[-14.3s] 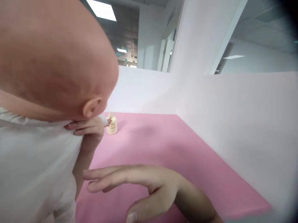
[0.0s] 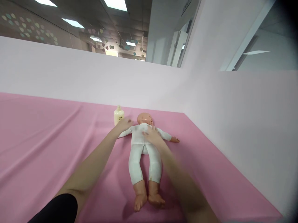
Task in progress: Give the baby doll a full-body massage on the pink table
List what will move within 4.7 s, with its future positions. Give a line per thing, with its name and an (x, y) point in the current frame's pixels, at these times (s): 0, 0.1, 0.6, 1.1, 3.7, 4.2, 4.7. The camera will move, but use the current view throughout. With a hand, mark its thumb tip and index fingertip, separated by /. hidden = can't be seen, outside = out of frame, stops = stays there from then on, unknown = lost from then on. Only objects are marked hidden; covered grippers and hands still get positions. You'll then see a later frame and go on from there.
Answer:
left hand: (133, 122)/(132, 121) (130, 115)/(128, 112) (146, 114)/(143, 106) (145, 117)/(145, 113) (138, 115)/(143, 116) (138, 115)/(142, 116) (141, 117)/(142, 113)
right hand: (143, 133)/(147, 126) (140, 134)/(143, 127) (138, 137)/(141, 130) (143, 130)/(143, 129) unknown

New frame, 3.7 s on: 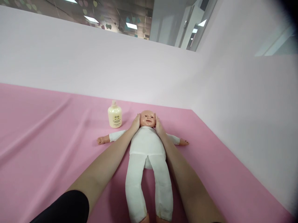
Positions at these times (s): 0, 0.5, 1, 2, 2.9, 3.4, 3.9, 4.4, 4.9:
left hand: (139, 112)/(146, 114) (140, 113)/(145, 114) (144, 115)/(144, 111) (144, 117)/(140, 113) (141, 116)/(140, 112) (139, 117)/(139, 114) (142, 126)/(137, 117) (143, 126)/(137, 116) (144, 127)/(141, 116)

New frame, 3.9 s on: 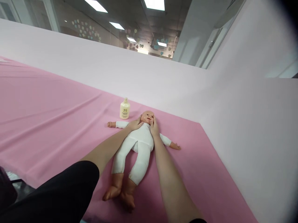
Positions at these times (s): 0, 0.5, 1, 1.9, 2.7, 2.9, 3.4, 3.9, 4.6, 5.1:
left hand: (143, 122)/(141, 114) (143, 122)/(141, 114) (144, 123)/(144, 114) (145, 119)/(147, 114) (144, 115)/(144, 112) (145, 118)/(144, 112) (142, 115)/(144, 112) (144, 117)/(144, 112) (145, 118)/(144, 111) (146, 119)/(144, 111)

